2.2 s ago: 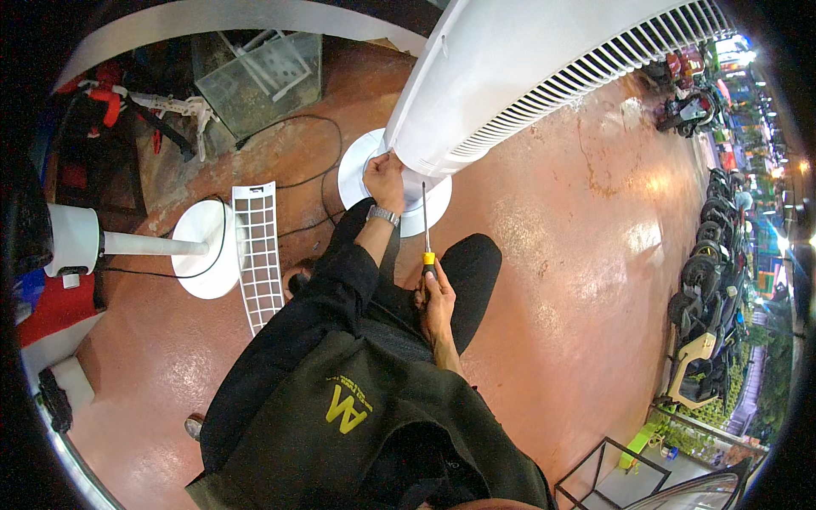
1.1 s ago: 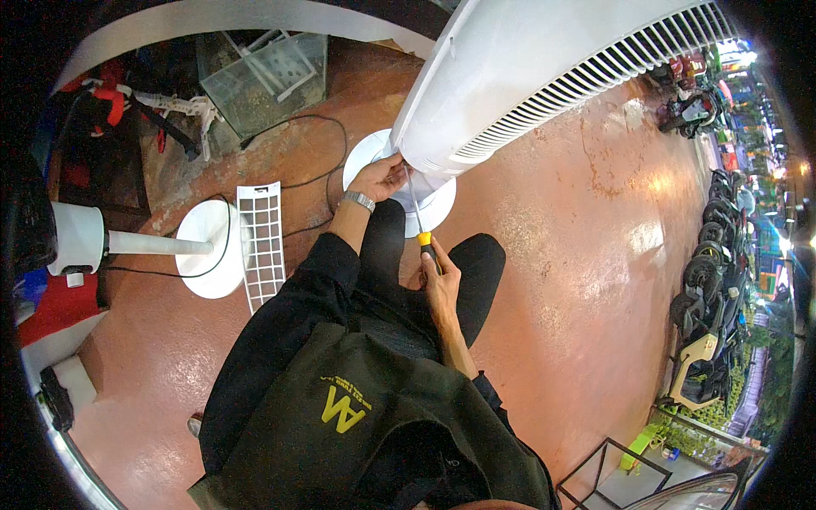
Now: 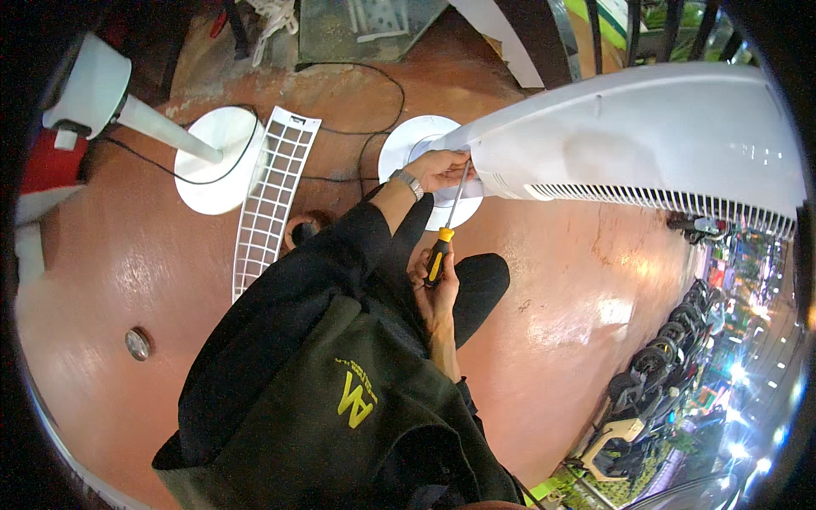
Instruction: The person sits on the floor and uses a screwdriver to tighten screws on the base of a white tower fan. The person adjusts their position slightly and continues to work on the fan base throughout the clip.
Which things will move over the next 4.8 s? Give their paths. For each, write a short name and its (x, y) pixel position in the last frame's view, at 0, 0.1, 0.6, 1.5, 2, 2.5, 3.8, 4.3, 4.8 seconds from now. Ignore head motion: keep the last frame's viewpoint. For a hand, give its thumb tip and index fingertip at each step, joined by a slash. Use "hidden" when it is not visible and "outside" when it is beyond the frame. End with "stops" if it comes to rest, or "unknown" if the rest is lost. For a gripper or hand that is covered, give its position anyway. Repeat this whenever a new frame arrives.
left hand: (468, 154)/(472, 156) (470, 156)/(475, 157) (472, 158)/(476, 155) (466, 153)/(469, 148) (462, 148)/(466, 147) (460, 141)/(465, 142) stops
right hand: (453, 252)/(441, 235) (455, 252)/(442, 236) (457, 248)/(434, 240) (447, 235)/(431, 232) (430, 241)/(433, 235) (433, 241)/(434, 234) (444, 245)/(428, 237) (434, 239)/(432, 231) (427, 234)/(434, 225)

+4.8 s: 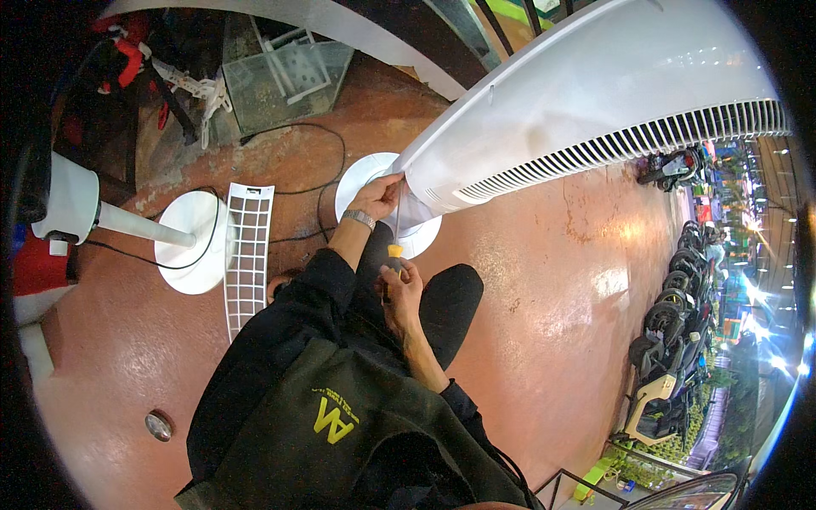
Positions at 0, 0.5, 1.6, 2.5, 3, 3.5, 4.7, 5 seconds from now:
right hand: (388, 266)/(393, 256) (401, 270)/(396, 258) (404, 269)/(396, 265) (388, 267)/(395, 258) (389, 262)/(385, 256) (384, 258)/(374, 257) (381, 262)/(374, 261) (378, 262)/(370, 262)

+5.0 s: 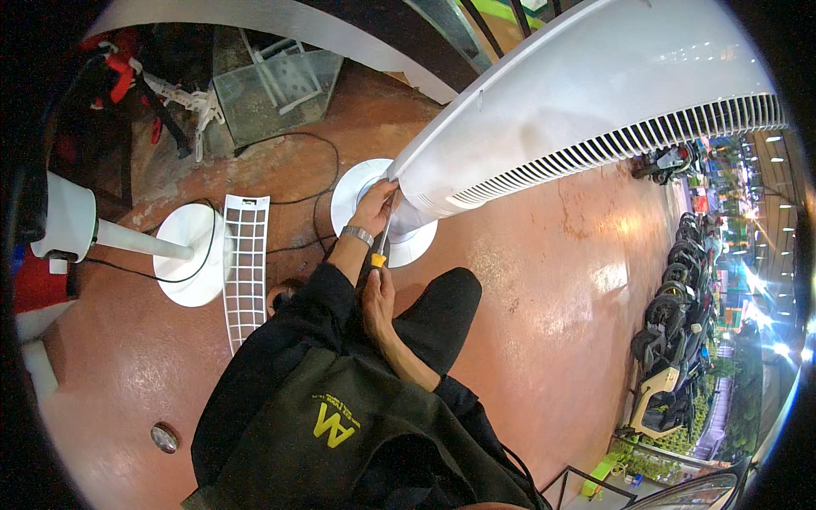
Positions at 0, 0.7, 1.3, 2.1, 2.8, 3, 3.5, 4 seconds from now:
left hand: (393, 181)/(397, 181) (393, 181)/(396, 181) (391, 181)/(391, 180) (392, 184)/(386, 178) (394, 184)/(384, 177) (394, 183)/(382, 175) stops

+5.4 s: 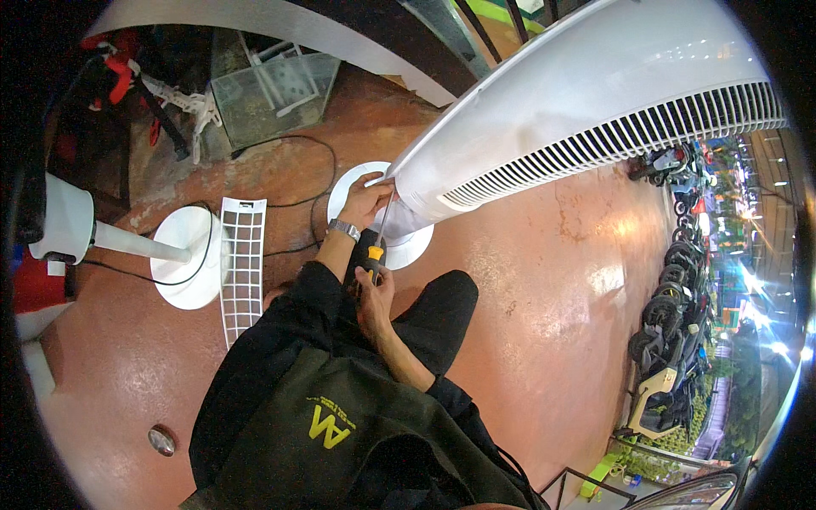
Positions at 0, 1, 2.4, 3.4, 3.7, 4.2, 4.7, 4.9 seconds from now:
yellow and black screwdriver: (376, 249) (357, 239) (335, 220) (335, 222) (330, 218) (345, 241) (323, 207) (324, 210)
white tower fan: (516, 121) (482, 127) (473, 109) (486, 128) (482, 115) (475, 111) (492, 115) (490, 120)
left hand: (390, 185)/(383, 175) (383, 180)/(381, 170) (379, 176)/(380, 164) (381, 177)/(387, 175) (373, 174)/(380, 167) (381, 186)/(385, 182) (374, 174)/(379, 165) (375, 177)/(384, 168)
right hand: (362, 266)/(366, 261) (345, 256)/(341, 255) (322, 238)/(322, 226) (546, 160)/(566, 142) (561, 147)/(561, 129) (560, 136)/(541, 116) (545, 185)/(549, 174) (528, 198)/(528, 189)

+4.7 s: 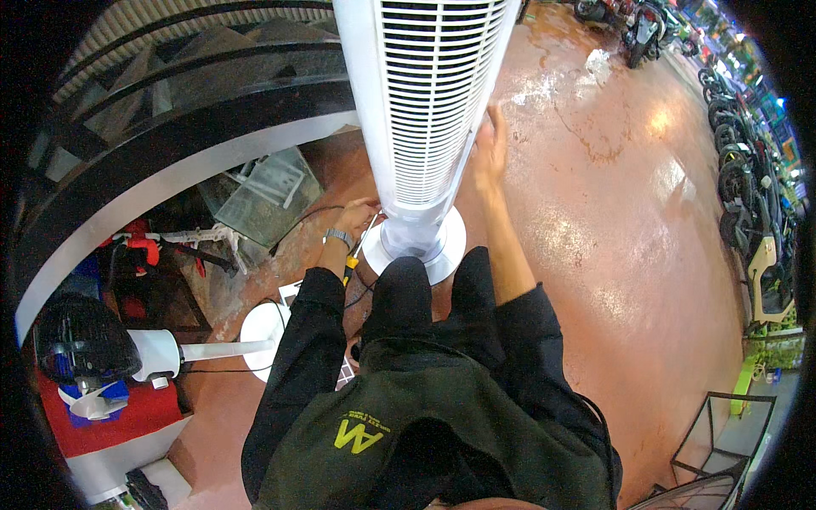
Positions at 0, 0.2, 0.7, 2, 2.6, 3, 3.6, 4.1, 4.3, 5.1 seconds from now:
yellow and black screwdriver: (353, 258) (354, 260) (369, 263) (380, 264) (373, 255) (378, 260) stops
white tower fan: (423, 110) (426, 114) (421, 124) (486, 124) stops
left hand: (378, 211)/(380, 200) (379, 213)/(384, 201) (382, 210)/(384, 201) (401, 214)/(401, 207) (400, 211)/(403, 204) (399, 208)/(403, 206) (401, 201)/(408, 203) (399, 200)/(404, 198) (401, 201)/(407, 201) (398, 208)/(404, 203)
right hand: (492, 140)/(499, 125) (500, 157)/(503, 148) (481, 91)/(474, 74) (509, 194)/(512, 187) (362, 259)/(366, 245) (370, 265)/(369, 255) (377, 261)/(373, 251) (378, 264)/(372, 262) (382, 262)/(374, 259) (367, 259)/(364, 261)

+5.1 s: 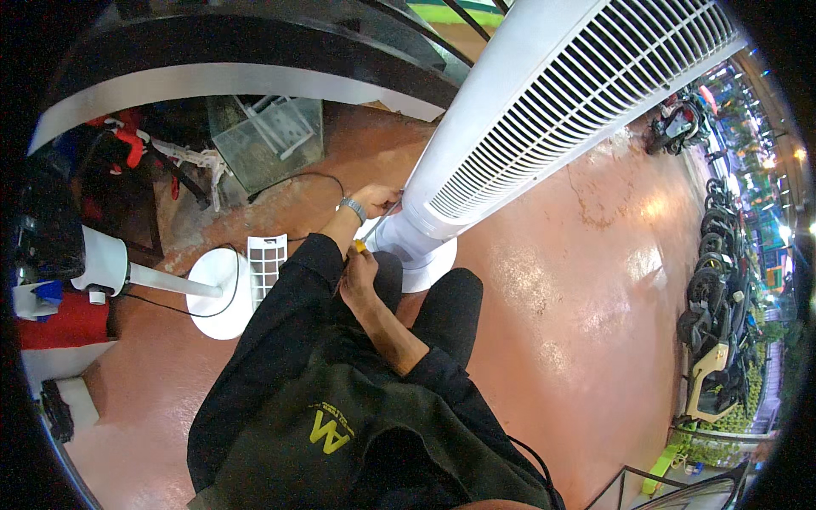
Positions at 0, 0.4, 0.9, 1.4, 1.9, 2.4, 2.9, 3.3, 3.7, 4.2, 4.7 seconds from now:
yellow and black screwdriver: (362, 241) (361, 231) (352, 238) (350, 228) (355, 234) (362, 240) (363, 238) (361, 232) stops
left hand: (394, 200)/(401, 198) (400, 201)/(409, 197) (359, 201)/(357, 205) (328, 255)/(322, 237) (329, 259)/(321, 248) (335, 256)/(331, 249) (336, 252)/(332, 243) (341, 254)/(336, 243) (339, 253)/(335, 242) (339, 253)/(334, 240) (334, 242)/(329, 231)
right hand: (348, 240)/(343, 240) (357, 231)/(349, 226) (358, 232)/(359, 222) (369, 213)/(368, 214) (376, 213)/(375, 210) (379, 215)/(380, 215) (382, 214)/(384, 213) (380, 211)/(381, 211) (381, 211)/(380, 210) (380, 212)/(382, 207) (385, 207)/(386, 203)

